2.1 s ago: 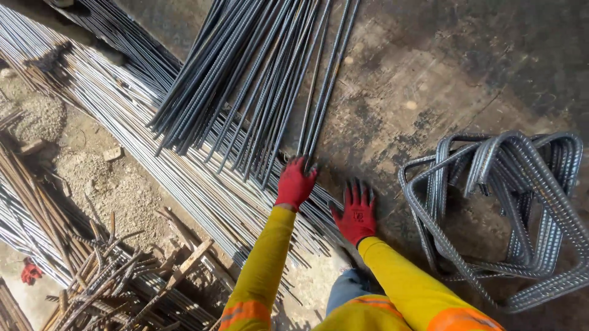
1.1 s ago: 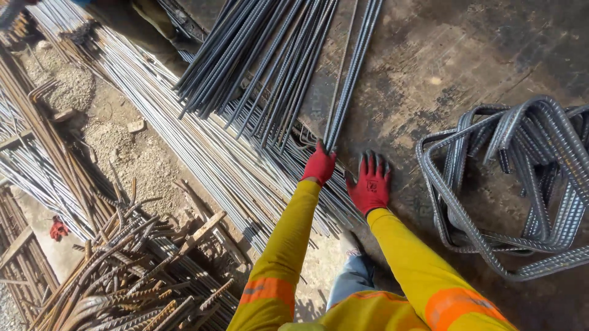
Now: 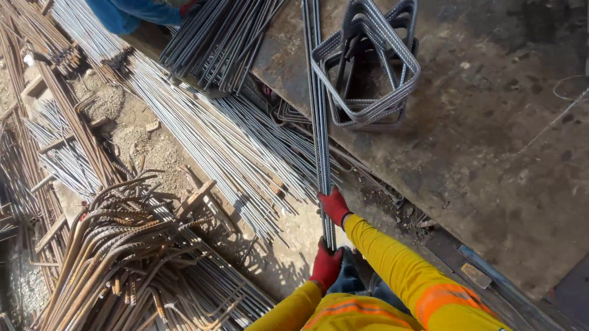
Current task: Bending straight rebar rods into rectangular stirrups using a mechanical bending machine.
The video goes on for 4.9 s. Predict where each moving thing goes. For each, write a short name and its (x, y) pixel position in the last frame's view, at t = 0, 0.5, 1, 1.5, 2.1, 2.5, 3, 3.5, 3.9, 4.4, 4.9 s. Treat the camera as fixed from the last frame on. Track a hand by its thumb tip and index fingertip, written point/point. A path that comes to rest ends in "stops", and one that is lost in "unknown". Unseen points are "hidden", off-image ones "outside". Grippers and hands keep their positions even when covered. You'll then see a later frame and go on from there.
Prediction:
bundle of ribbed steel rebar rods: (318, 106) (346, 159) (377, 241) outside outside outside (541, 270) (532, 254) (516, 232) (511, 227) (517, 228)
left hand: (340, 246)/(323, 237) (360, 253)/(363, 250) (384, 244)/(389, 254) outside outside outside (571, 317)/(575, 325) (557, 313)/(550, 312) (528, 300)/(516, 293) (534, 303)/(522, 296) (550, 309)/(537, 306)
right hand: (315, 194)/(327, 191) (358, 245)/(372, 236) outside outside outside outside outside outside outside outside outside

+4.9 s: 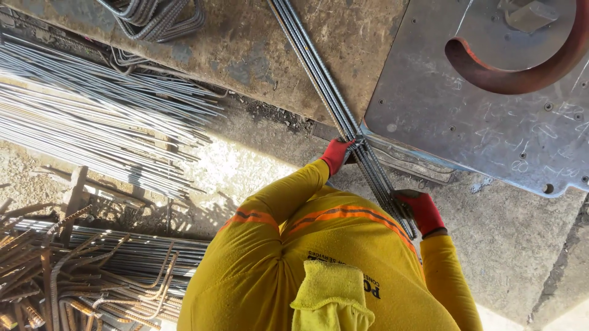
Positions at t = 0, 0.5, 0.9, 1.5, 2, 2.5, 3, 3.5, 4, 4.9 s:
bundle of ribbed steel rebar rods: (329, 87) (324, 88) (327, 93) (326, 92) (329, 93) (317, 100) (334, 99) (332, 95) (332, 107) (325, 86)
left hand: (365, 140)/(361, 142) (358, 141)/(356, 143) (358, 141)/(354, 145) (354, 148)/(353, 146) (358, 135)/(356, 140) (348, 162)/(344, 158) (359, 135)/(361, 146) (361, 139)/(360, 152) (354, 141)/(354, 145) (357, 135)/(357, 141)
right hand: (397, 199)/(392, 195) (400, 207)/(388, 199) (380, 206)/(377, 204) (377, 204)/(378, 204) (379, 203)/(379, 203) (447, 184)/(441, 184) (390, 187)/(384, 183) (387, 188)/(386, 186) (383, 179)/(380, 178) (354, 166)/(354, 171)

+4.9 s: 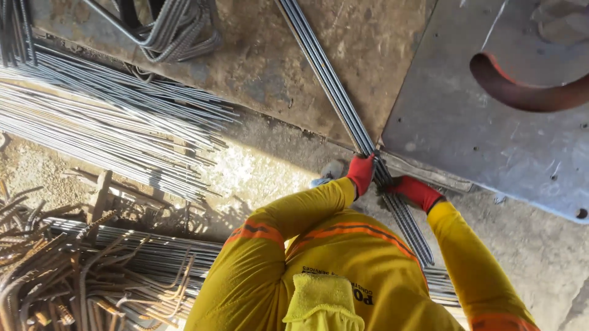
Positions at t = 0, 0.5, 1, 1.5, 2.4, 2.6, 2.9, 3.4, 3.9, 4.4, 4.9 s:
bundle of ribbed steel rebar rods: (344, 106) (370, 113) (495, 102) (556, 77) (575, 10) outside outside outside outside outside (588, 36)
left hand: (377, 153)/(376, 158) (363, 88)/(371, 99) (487, 86)/(499, 103) (531, 62)/(548, 69) (564, 23)/(560, 42) (487, 60)/(496, 77) (447, 91)/(456, 110) (458, 88)/(449, 96) (463, 91)/(465, 96) (461, 95)/(461, 99) (466, 99)/(464, 104)
right hand: (373, 192)/(373, 194) (433, 229)/(432, 235) (579, 245)/(574, 251) outside outside outside outside outside outside outside outside

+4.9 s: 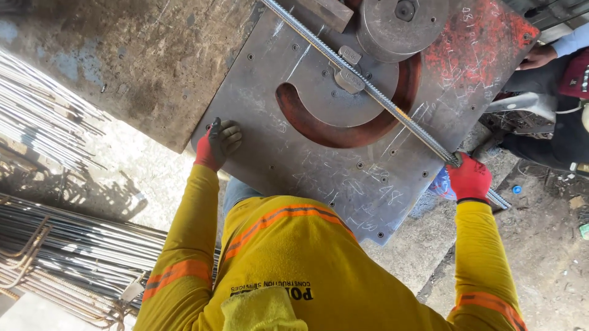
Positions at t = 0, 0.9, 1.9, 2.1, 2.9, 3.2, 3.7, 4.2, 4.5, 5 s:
bundle of ribbed steel rebar rods: (370, 89) (375, 94) (378, 99) (378, 100) (367, 98) (358, 99) (347, 99) (347, 102) (348, 102) (377, 114)
left hand: (218, 119)/(234, 123) (215, 130)/(230, 131) (214, 127)/(229, 129) (214, 127)/(228, 129) (201, 76)/(215, 77) (201, 16)/(213, 20) (235, 5)/outside outside outside outside
right hand: (448, 166)/(455, 156) (451, 167)/(456, 155) (451, 166)/(456, 154) (449, 168)/(455, 156) (364, 240)/(371, 245) (310, 234)/(317, 245) (246, 202)/(249, 213) (259, 208)/(262, 215) (261, 203)/(260, 208) (264, 204)/(263, 208)

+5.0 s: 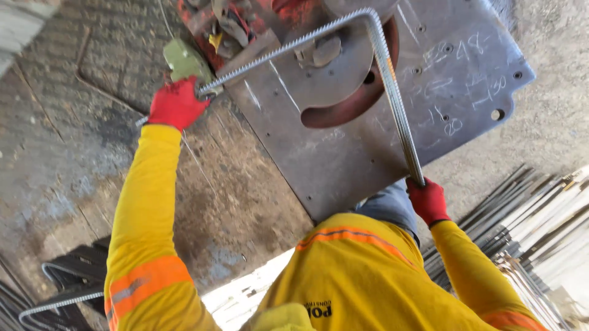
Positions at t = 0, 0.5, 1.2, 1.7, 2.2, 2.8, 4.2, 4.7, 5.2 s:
bundle of ribbed steel rebar rods: (375, 28) (373, 40) (327, 40) (299, 58) (299, 62) (288, 68) (303, 52) (302, 49) (306, 55)
left hand: (207, 102)/(198, 91) (227, 117)/(217, 113) (341, 196)/(342, 201) (351, 192)/(355, 201) (354, 194)/(352, 200) (346, 195)/(340, 191) (341, 188)/(352, 194) (343, 189)/(353, 194) (342, 191)/(353, 203)
right hand: (407, 183)/(410, 187) (434, 185)/(436, 190) outside outside outside (288, 113)/(300, 108) (292, 103)/(298, 106) (293, 103)/(299, 105) (292, 98)/(296, 106)

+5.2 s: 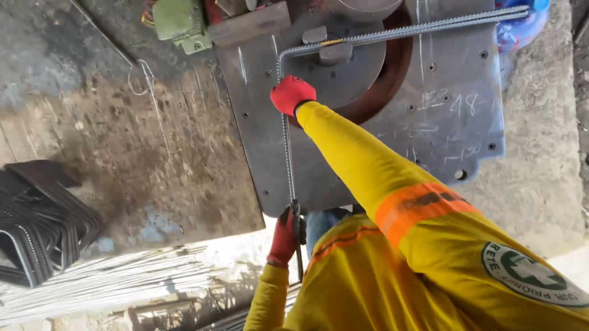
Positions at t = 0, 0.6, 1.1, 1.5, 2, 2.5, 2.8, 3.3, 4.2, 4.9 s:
bundle of ribbed steel rebar rods: (308, 49) (302, 54) (298, 78) (313, 95) (314, 112) (315, 112) (307, 120) (352, 135) (396, 182) (400, 187)
left hand: (296, 202)/(303, 217) (295, 206)/(305, 219) (297, 213)/(309, 220) (302, 217)/(314, 221) (309, 223)/(322, 227) (309, 219)/(320, 225) (298, 201)/(321, 209) (324, 212)/(330, 216) (332, 220)/(337, 223) (334, 221)/(339, 226)
right hand: (279, 88)/(280, 97) (281, 92)/(282, 100) (283, 177)/(277, 174) (284, 203)/(286, 204) (330, 245)/(324, 234) (300, 284)/(315, 279) (307, 284)/(314, 282) (355, 216)/(360, 214) (362, 206)/(363, 205) (360, 205)/(377, 201)

